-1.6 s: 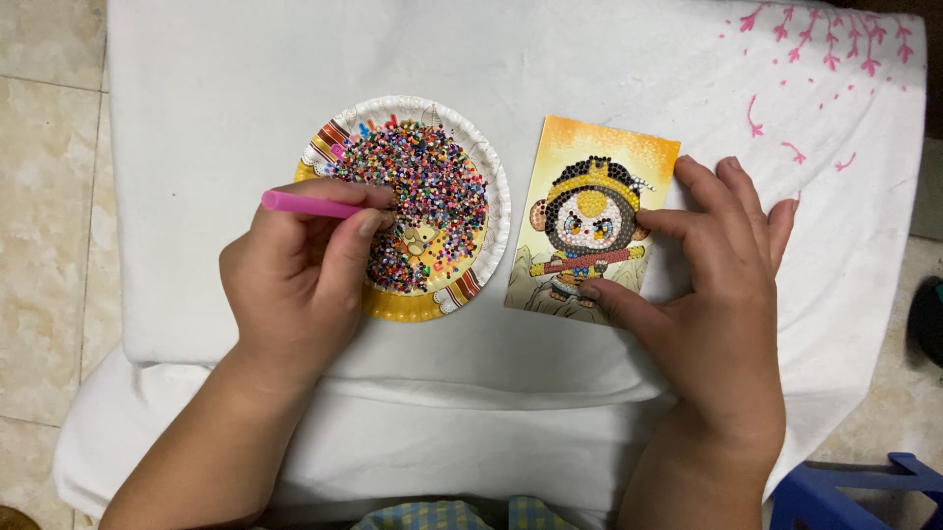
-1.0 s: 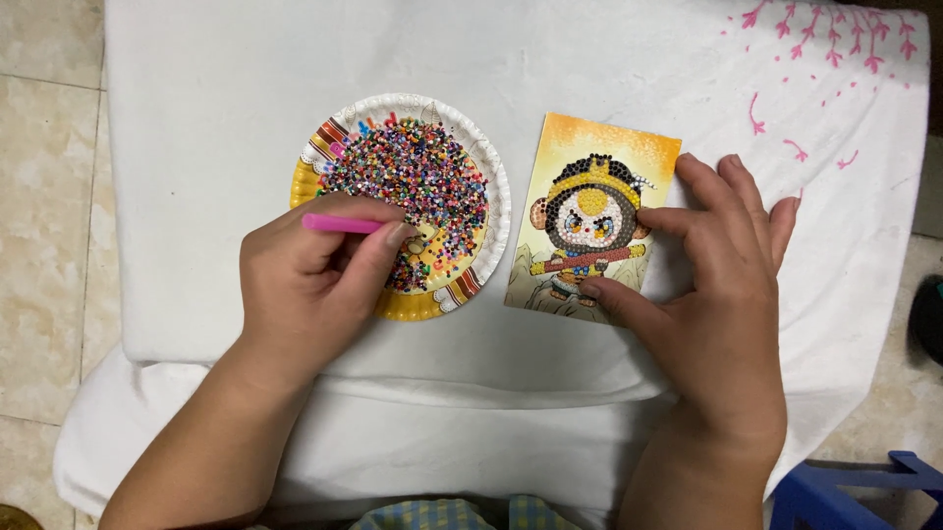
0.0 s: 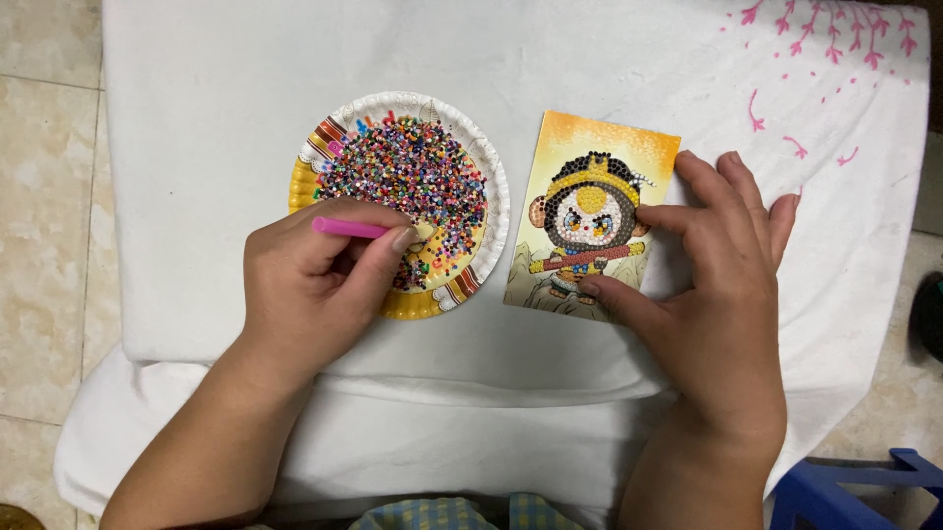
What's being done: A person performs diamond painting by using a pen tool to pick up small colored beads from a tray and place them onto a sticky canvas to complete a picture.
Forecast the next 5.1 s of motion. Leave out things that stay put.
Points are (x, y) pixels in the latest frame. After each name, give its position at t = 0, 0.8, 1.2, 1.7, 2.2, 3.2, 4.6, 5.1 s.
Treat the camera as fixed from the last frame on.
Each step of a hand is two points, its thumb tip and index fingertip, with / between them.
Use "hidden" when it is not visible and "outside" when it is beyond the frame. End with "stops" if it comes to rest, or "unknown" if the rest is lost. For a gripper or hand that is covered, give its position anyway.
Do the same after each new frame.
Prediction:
pink diamond painting pen: (361, 230) (374, 238) (516, 245) (523, 246) (509, 239) (298, 234) (290, 217) (320, 253)
paper plate of colored beads: (398, 205) (398, 205) (398, 205) (398, 205) (398, 205) (398, 205) (407, 240) (415, 226)
left hand: (407, 229)/(405, 233) (419, 234)/(427, 229) (542, 246)/(551, 234) (550, 246)/(554, 233) (545, 243)/(555, 223) (332, 224)/(348, 209) (316, 217)/(337, 214) (353, 250)/(360, 242)
right hand: (589, 279)/(643, 219) (584, 285)/(641, 218) (579, 285)/(637, 219) (578, 284)/(634, 214) (576, 282)/(632, 216) (612, 296)/(615, 238) (610, 303)/(627, 213) (616, 294)/(635, 206)

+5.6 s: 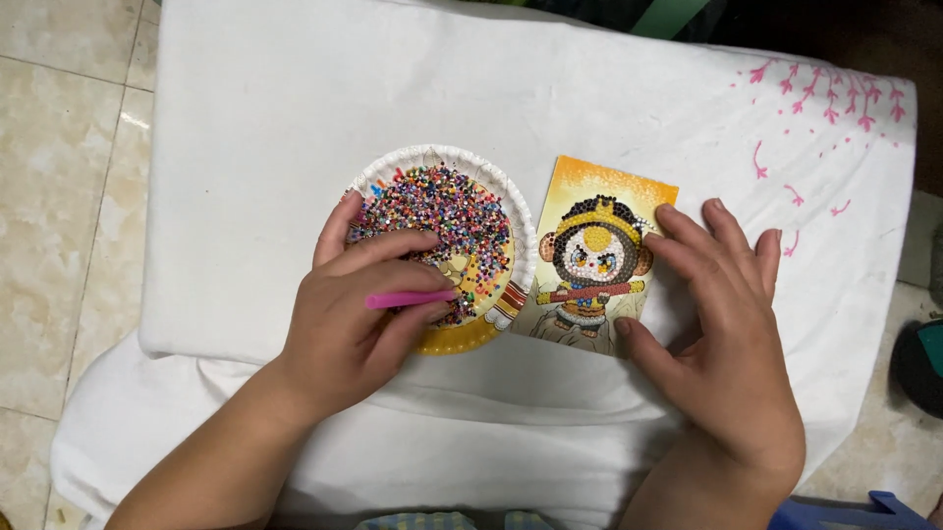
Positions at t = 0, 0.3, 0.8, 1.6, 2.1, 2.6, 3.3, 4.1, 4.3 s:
pink diamond painting pen: (413, 297) (420, 299) (473, 282) (558, 247) (413, 200) (385, 210) (419, 247) (428, 255) (430, 257)
left hand: (440, 297)/(443, 298) (447, 297)/(445, 294) (497, 288)/(504, 279) (569, 258)/(564, 256) (442, 222)/(451, 212) (405, 223)/(413, 208) (443, 263)/(445, 260) (450, 273)/(451, 271) (452, 274)/(452, 274)

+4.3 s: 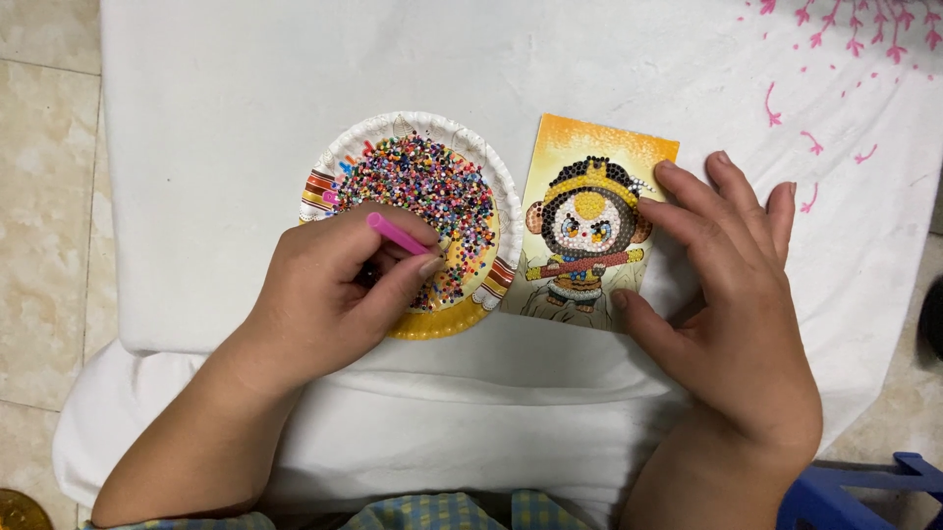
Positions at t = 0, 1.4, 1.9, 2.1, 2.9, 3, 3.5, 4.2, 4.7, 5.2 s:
pink diamond painting pen: (404, 238) (537, 226) (531, 224) (422, 207) (403, 268) (401, 268) (465, 255) (535, 234) (408, 206) (371, 251)
left hand: (429, 256)/(429, 256) (549, 237)/(552, 226) (547, 236)/(548, 228) (461, 222)/(463, 196) (432, 270)/(431, 265) (433, 270)/(431, 265) (500, 267)/(502, 250) (553, 241)/(550, 236) (455, 218)/(456, 194) (407, 248)/(406, 243)

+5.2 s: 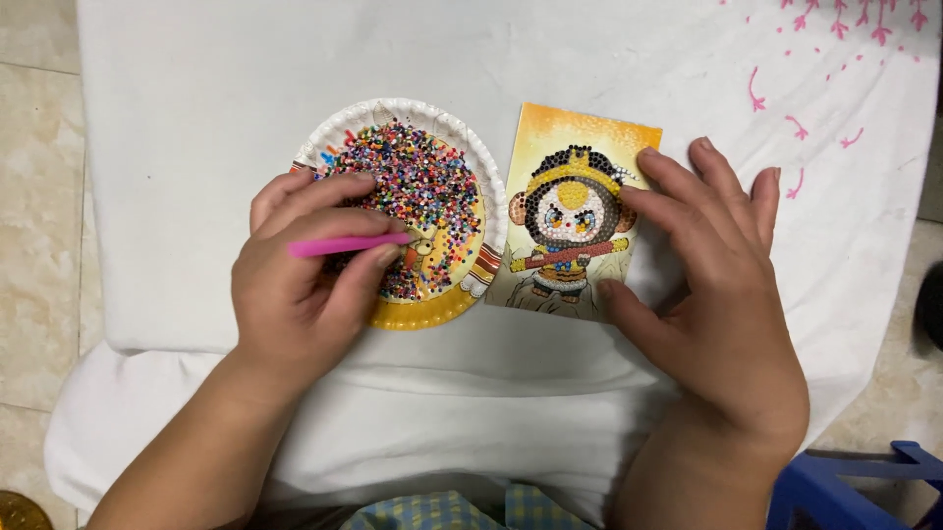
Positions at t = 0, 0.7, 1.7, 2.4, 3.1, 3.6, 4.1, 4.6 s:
pink diamond painting pen: (354, 243) (369, 254) (363, 257) (413, 254) (540, 216) (435, 173) (399, 238) (378, 241)
left hand: (390, 239)/(389, 235) (401, 252)/(403, 254) (400, 259)/(394, 262) (455, 257)/(452, 253) (551, 223)/(542, 224) (491, 198)/(483, 171) (421, 266)/(428, 246) (417, 260)/(414, 239)

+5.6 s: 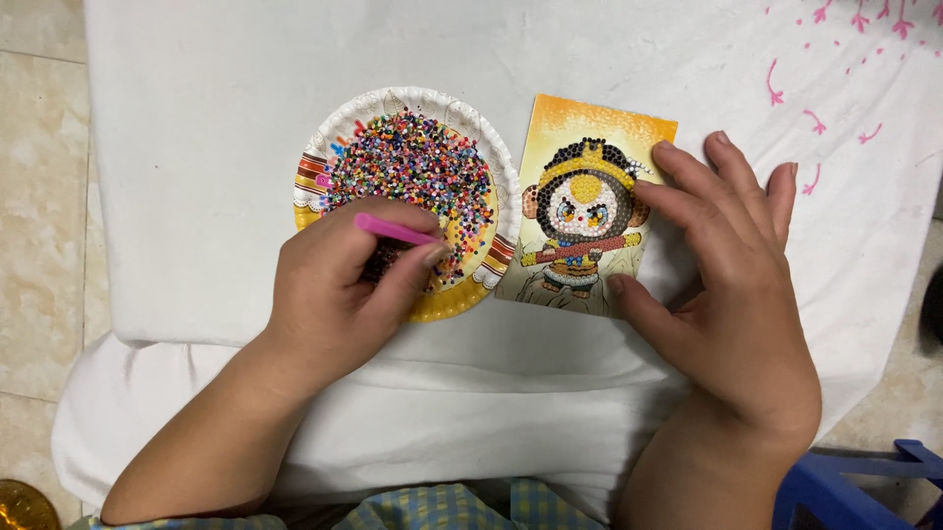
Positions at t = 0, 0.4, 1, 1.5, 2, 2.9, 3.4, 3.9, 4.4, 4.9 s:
pink diamond painting pen: (401, 233) (416, 239) (381, 217) (411, 237) (407, 234) (383, 222) (295, 173) (365, 209) (360, 206) (551, 229)
left hand: (434, 243)/(430, 236) (448, 270)/(443, 254) (415, 228)/(414, 212) (444, 238)/(443, 230) (442, 238)/(439, 225) (417, 224)/(422, 214) (348, 182)/(332, 163) (407, 215)/(402, 209) (407, 217)/(397, 209) (565, 245)/(570, 233)

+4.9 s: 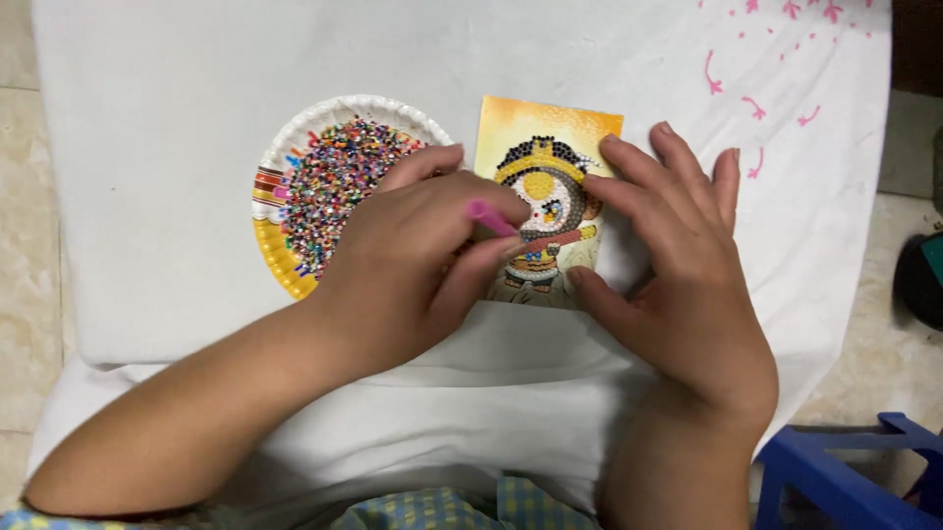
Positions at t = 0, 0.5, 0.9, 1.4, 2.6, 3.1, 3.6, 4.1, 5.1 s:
pink diamond painting pen: (497, 222) (530, 228) (531, 227) (339, 148) (322, 210) (471, 230) (526, 226) (494, 214) (303, 219)
left hand: (512, 237)/(516, 225) (541, 234)/(538, 233) (541, 236)/(536, 235) (416, 169)/(404, 140) (362, 220)/(354, 210) (495, 246)/(496, 242) (538, 235)/(521, 238) (515, 225)/(515, 221) (351, 219)/(330, 213)

